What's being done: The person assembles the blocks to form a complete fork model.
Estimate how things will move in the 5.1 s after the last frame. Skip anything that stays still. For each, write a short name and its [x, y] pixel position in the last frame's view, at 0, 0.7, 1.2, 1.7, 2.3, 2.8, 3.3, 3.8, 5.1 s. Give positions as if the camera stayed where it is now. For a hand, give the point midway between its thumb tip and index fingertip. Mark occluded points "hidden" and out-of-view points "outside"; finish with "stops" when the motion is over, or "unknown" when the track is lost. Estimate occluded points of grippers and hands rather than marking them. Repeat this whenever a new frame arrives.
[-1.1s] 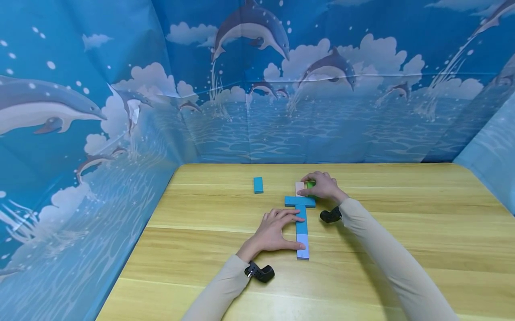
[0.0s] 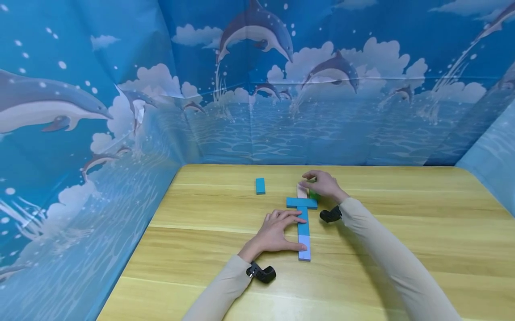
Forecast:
small teal-blue rectangular block: [260, 185] [260, 185] [260, 186] [260, 185] [267, 188] [275, 188] [277, 188] [278, 187] [283, 185]
right hand: [309, 180] [276, 179] [268, 184] [267, 186] [275, 188] [282, 188] [285, 188] [285, 185] [292, 179]

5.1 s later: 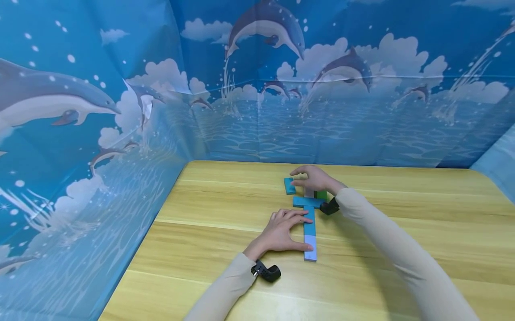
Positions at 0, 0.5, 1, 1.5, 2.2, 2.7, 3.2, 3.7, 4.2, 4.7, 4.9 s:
right hand: [299, 179] [317, 194] [319, 203] stops

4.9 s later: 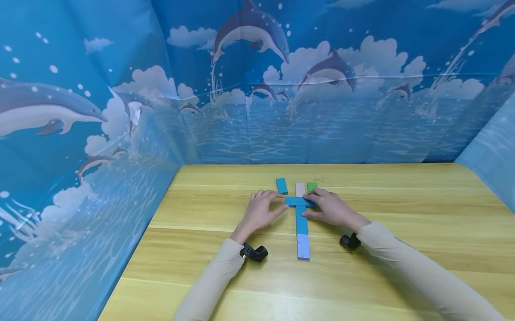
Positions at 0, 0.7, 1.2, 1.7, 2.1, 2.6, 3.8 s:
left hand: [294, 201] [289, 181] [293, 184] stops

